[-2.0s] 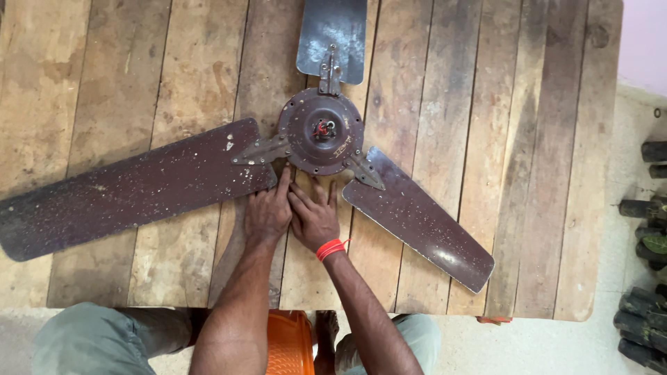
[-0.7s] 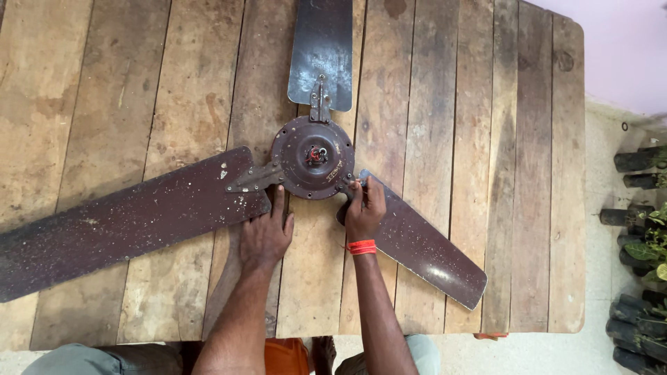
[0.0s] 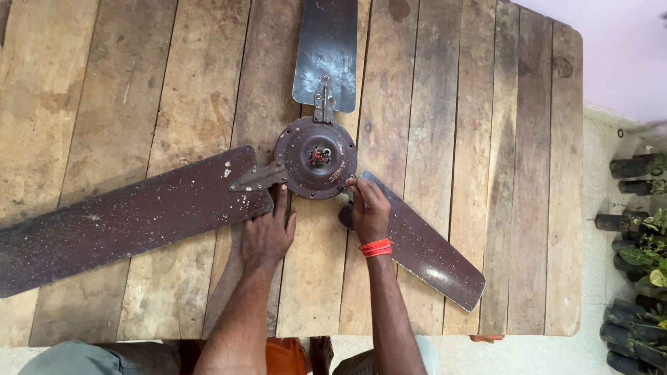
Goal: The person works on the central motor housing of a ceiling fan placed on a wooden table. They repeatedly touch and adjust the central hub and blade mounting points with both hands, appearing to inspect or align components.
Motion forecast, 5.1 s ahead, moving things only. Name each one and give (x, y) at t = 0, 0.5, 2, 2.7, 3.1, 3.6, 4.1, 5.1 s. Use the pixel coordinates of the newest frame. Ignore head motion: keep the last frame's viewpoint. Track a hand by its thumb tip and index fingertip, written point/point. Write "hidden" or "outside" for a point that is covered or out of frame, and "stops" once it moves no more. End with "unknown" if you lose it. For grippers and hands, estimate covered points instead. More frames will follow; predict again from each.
small metal wrench: (353, 184) hidden hidden hidden hidden hidden (358, 172) (366, 170)
left hand: (296, 215)/(280, 182) (295, 215)/(280, 181) (315, 210)/(310, 177) (316, 202)/(308, 169) (316, 202)/(308, 171) (316, 203)/(306, 170) (316, 205)/(306, 170) (319, 210)/(310, 174)
right hand: (355, 187)/(354, 179) (350, 188)/(350, 182) (338, 169)/(339, 167) (339, 181)/(343, 182) (337, 174)/(336, 178) (340, 177)/(344, 177) (355, 170)/(359, 170) (359, 164)/(355, 168)

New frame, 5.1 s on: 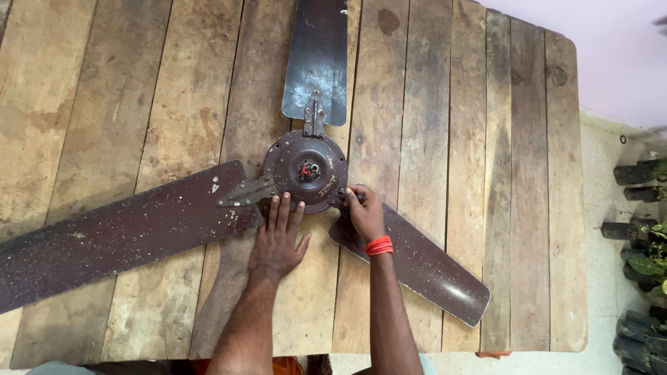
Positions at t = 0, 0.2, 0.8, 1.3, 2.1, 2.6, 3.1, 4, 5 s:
right hand: (349, 190)/(345, 194) (352, 190)/(350, 190) (348, 189)/(355, 177) (346, 188)/(356, 177) (358, 187)/(354, 187) (355, 191)/(356, 196) stops

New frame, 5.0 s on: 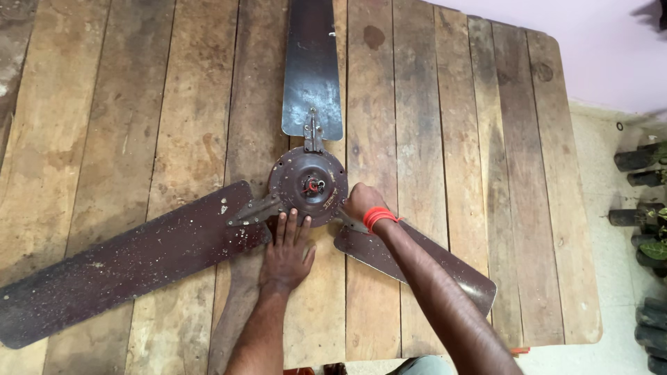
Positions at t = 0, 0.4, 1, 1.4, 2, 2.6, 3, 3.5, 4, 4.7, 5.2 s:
small metal wrench: hidden hidden hidden hidden (345, 208) (363, 227) (382, 226) (351, 213) (349, 209) hidden hidden
right hand: (347, 202)/(356, 204) (355, 205)/(361, 208) (346, 201)/(349, 212) (344, 210)/(354, 211) (343, 210)/(343, 204) (357, 224)/(356, 221) (378, 225)/(379, 220) (351, 215)/(352, 206) (347, 215)/(352, 215) (346, 220)/(354, 215) (344, 226)/(344, 225)

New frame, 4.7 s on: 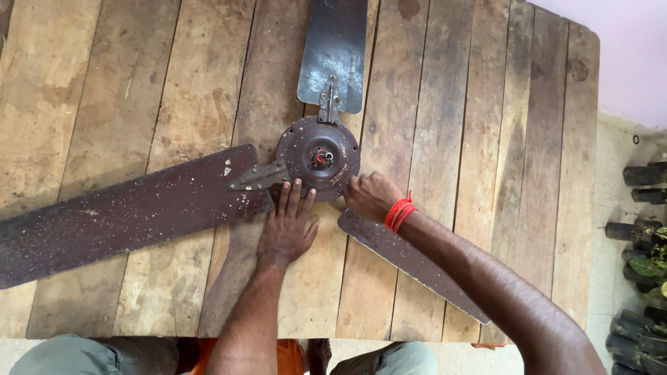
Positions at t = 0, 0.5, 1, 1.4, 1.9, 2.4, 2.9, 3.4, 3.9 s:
right hand: (353, 195)/(361, 191) (350, 200)/(349, 200) (344, 196)/(351, 191) (343, 196)/(349, 199) (343, 200)/(348, 190) (368, 187)/(367, 187) (362, 179)/(368, 185) (356, 182)/(360, 183) (362, 172)/(366, 163)

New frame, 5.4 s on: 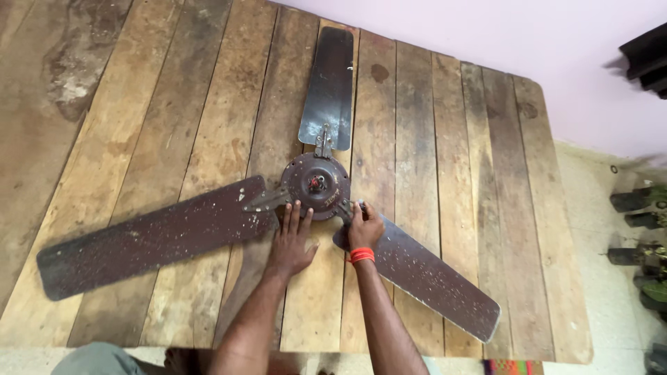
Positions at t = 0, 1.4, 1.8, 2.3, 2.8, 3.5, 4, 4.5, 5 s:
small metal wrench: (361, 206) (277, 206) (275, 195) (277, 196) (278, 192) (278, 195) hidden hidden hidden
left hand: (317, 244)/(308, 208) (284, 207)/(280, 203) (282, 196)/(277, 175) (283, 198)/(279, 184) (283, 193)/(280, 179) (282, 194)/(280, 181) (281, 199)/(287, 187) (290, 202)/(290, 191) (286, 200)/(293, 189)
right hand: (357, 205)/(358, 202) (292, 230)/(313, 207) (286, 233)/(316, 212) (284, 231)/(312, 212) stops

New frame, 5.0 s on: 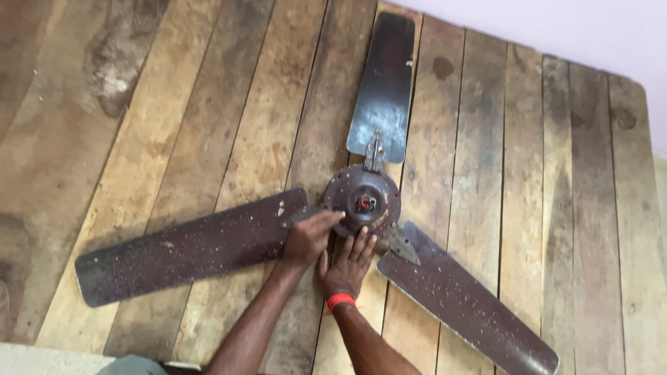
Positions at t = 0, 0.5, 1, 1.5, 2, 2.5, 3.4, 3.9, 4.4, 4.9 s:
left hand: (333, 221)/(341, 211) (336, 214)/(336, 197) (334, 218)/(337, 204) (326, 217)/(338, 204) (339, 221)/(339, 208) (326, 219)/(336, 205) (325, 219)/(339, 202) (326, 220)/(336, 202) (323, 208)/(320, 196) (316, 206)/(313, 194)

